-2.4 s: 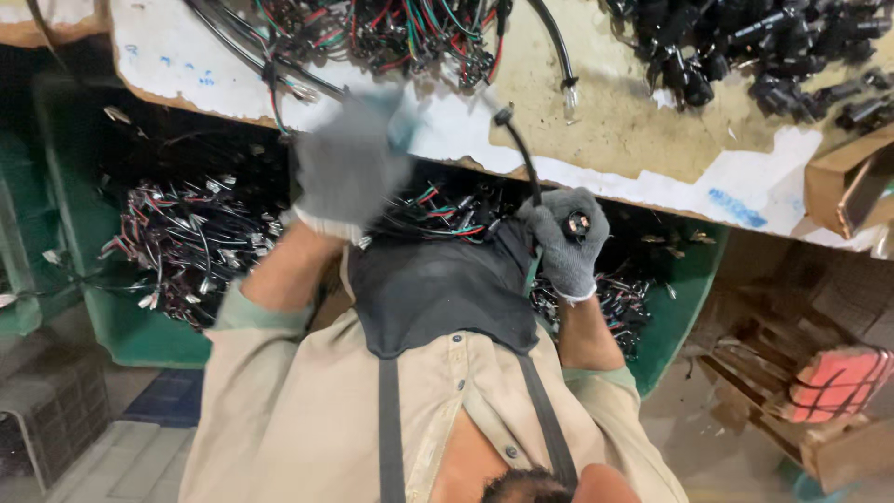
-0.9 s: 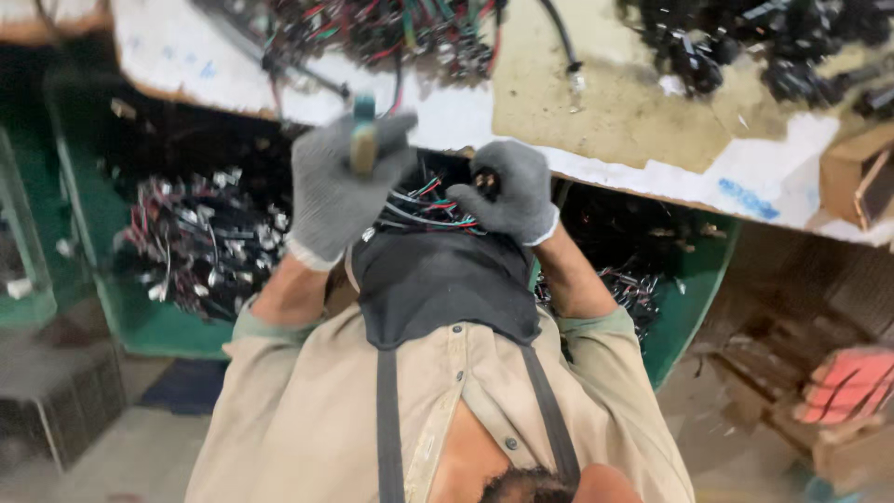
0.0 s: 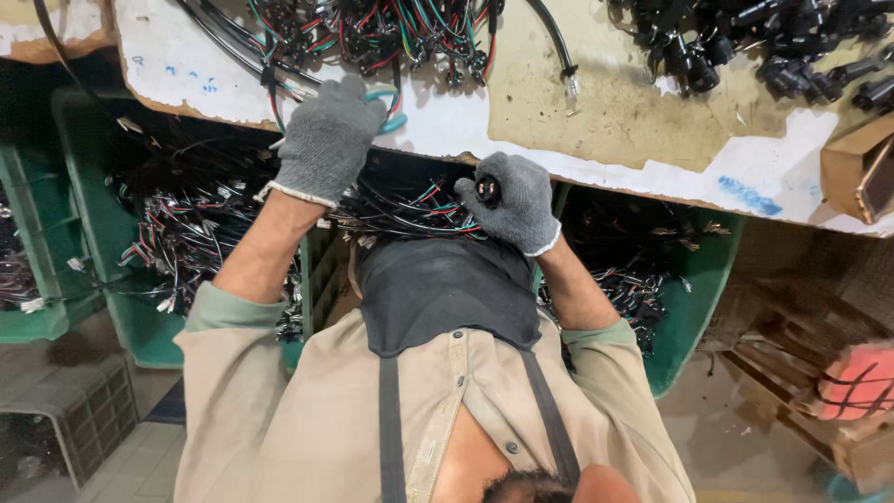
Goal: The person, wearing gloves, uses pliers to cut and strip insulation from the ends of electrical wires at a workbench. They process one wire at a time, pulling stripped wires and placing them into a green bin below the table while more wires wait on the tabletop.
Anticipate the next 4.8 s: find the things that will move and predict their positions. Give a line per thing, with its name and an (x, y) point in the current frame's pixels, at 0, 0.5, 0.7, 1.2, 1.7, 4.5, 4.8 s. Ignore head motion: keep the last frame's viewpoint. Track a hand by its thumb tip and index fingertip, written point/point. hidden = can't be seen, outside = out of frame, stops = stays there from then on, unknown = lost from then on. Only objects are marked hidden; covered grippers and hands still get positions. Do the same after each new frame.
teal and yellow handled pliers: (381, 115) (411, 179) (423, 170) (377, 185) (421, 188) (487, 64) (406, 106)
black cylindrical switch housing: (487, 189) (490, 214) (473, 196) (476, 209) (468, 212) hidden hidden
black cable with red and green wires: (397, 73) (425, 114) (405, 110) (403, 120) (420, 117) hidden hidden
left hand: (362, 121)/(365, 115) (440, 216)/(437, 203) (447, 197)/(446, 180) (386, 187)/(381, 181) (440, 223)/(435, 200) (484, 66)/(475, 45) (426, 94)/(427, 80)
right hand: (458, 187)/(482, 176) (459, 221)/(480, 198) (449, 218)/(474, 181) (453, 207)/(472, 197) (449, 254)/(462, 197) unknown

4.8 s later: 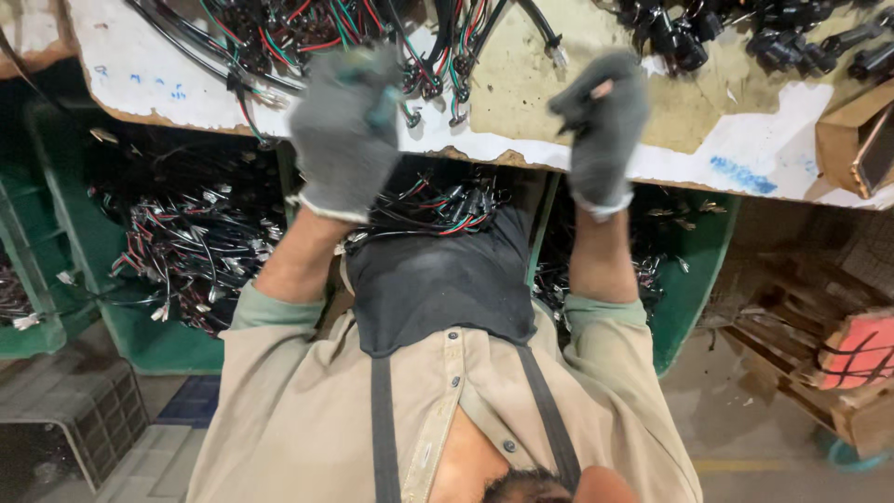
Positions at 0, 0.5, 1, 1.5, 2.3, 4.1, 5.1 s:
teal and yellow handled pliers: (380, 101) (403, 109) (400, 107) (416, 117) (404, 156) (424, 121) (400, 163)
black cylindrical switch housing: hidden hidden (457, 160) (493, 159) (466, 190) hidden hidden
black cable with red and green wires: hidden hidden hidden (394, 44) (403, 96) hidden hidden
left hand: (400, 87)/(399, 72) (417, 113)/(403, 95) (431, 111)/(412, 117) (432, 131)/(414, 124) (436, 192)/(430, 177) (416, 131)/(422, 114) (460, 182)/(465, 151)
right hand: (623, 88)/(587, 93) (492, 165)/(493, 166) (433, 158)/(453, 147) (467, 153)/(487, 143) (438, 223)/(451, 167) unknown

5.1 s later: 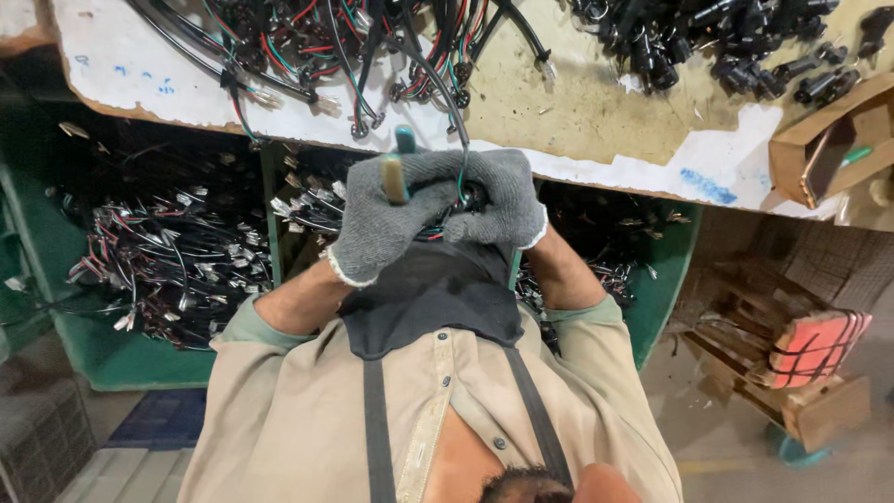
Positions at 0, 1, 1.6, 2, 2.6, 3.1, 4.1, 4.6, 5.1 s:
teal and yellow handled pliers: (397, 168) (395, 281) (298, 91) (304, 32) (332, 88) (384, 90) (303, 225) (435, 382) (411, 121)
black cylindrical switch housing: (472, 196) hidden (481, 173) hidden hidden hidden hidden hidden hidden
black cable with red and green wires: (448, 101) (401, 132) (450, 93) hidden hidden hidden hidden hidden hidden
black cable with red and green wires: hidden hidden hidden hidden hidden hidden (428, 134) (387, 169) hidden
left hand: (455, 188)/(461, 158) (466, 289)/(453, 271) (372, 110)/(327, 113) (359, 48)/(340, 46) (353, 85)/(345, 70) (376, 108)/(381, 92) (412, 244)/(415, 219) (465, 316)/(482, 299) (407, 128)/(417, 116)
right hand: (440, 240)/(430, 165) (418, 246)/(419, 217) (477, 174)/(474, 152) (467, 176)/(463, 158) (572, 129)/(592, 113) (589, 26)/(620, 32) (421, 242)/(428, 217) (420, 263)/(414, 238) (546, 135)/(565, 108)

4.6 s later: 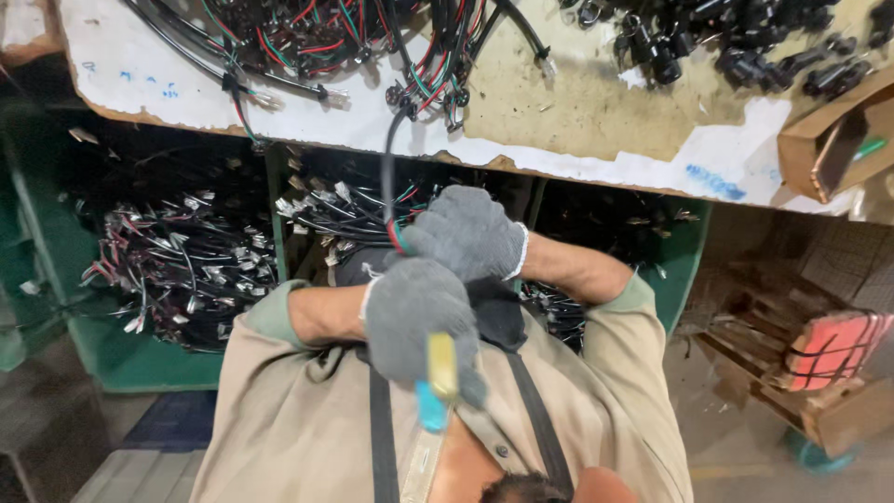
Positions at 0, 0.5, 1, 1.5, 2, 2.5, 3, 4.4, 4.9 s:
teal and yellow handled pliers: (437, 380) (413, 122) (406, 120) (417, 159) (392, 287) (438, 112) (436, 127) (452, 293) (428, 131)
black cylindrical switch housing: hidden hidden (663, 53) (473, 197) hidden hidden hidden hidden hidden
black cable with red and green wires: hidden hidden hidden (512, 122) (448, 155) hidden hidden hidden hidden
black cable with red and green wires: hidden hidden hidden hidden hidden (500, 36) (501, 49) (393, 171) hidden
left hand: (468, 314)/(484, 297) (409, 129)/(419, 116) (400, 141)/(414, 117) (458, 186)/(465, 156) (468, 290)/(475, 274) (458, 138)/(448, 122) (422, 143)/(437, 128) (487, 284)/(468, 268) (431, 119)/(427, 111)
right hand: (423, 262)/(417, 237) (549, 132)/(568, 105) (642, 55)/(666, 43) (441, 239)/(450, 168) (431, 241)/(432, 224) (545, 132)/(566, 110) (645, 79)/(666, 67) (442, 282)/(443, 251) (564, 23)/(577, 9)

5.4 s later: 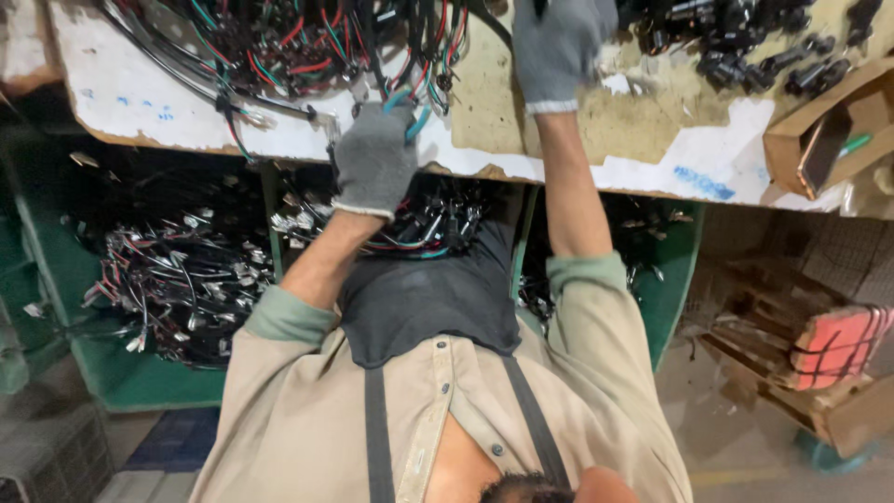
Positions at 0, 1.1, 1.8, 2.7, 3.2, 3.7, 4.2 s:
teal and yellow handled pliers: (407, 115) (410, 174) (433, 192) (390, 120) (398, 117) (369, 95) (326, 127)
black cable with red and green wires: hidden (398, 108) (418, 119) hidden hidden hidden hidden
left hand: (412, 125)/(409, 110) (442, 200)/(441, 171) (450, 211)/(462, 184) (398, 127)/(393, 120) (393, 142)/(390, 132) (403, 130)/(395, 126) (367, 128)/(362, 124)

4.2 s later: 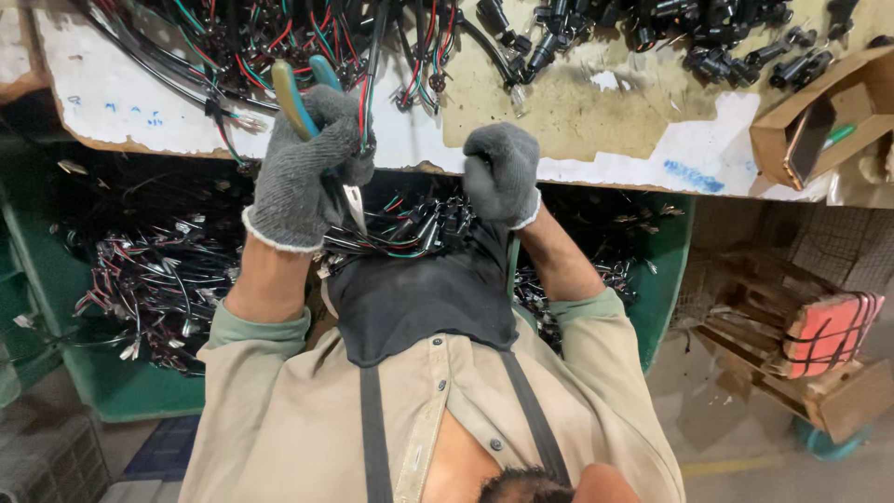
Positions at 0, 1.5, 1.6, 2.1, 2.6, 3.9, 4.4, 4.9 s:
teal and yellow handled pliers: (316, 129) (408, 185) (279, 177) (371, 331) (407, 83) (408, 167) (454, 318) (419, 114)
black cylindrical switch housing: (493, 17) (493, 17) (493, 17) (493, 17) (493, 17) (452, 194) hidden hidden
black cable with red and green wires: (373, 63) (416, 133) (413, 136) (346, 212) hidden hidden hidden hidden
black cable with red and green wires: hidden hidden hidden hidden hidden (432, 95) (356, 194) hidden
left hand: (356, 129)/(352, 126) (432, 209)/(417, 196) (386, 208)/(370, 194) (461, 307)/(466, 294) (417, 101)/(405, 91) (433, 189)/(435, 147) (492, 296)/(490, 275) (419, 118)/(410, 122)
right hand: (457, 166)/(468, 147) (432, 252)/(449, 203) (425, 247)/(445, 213) (427, 264)/(420, 237) (420, 244)/(418, 208) (420, 226)/(430, 176) (414, 265)/(398, 240) (514, 62)/(539, 54)

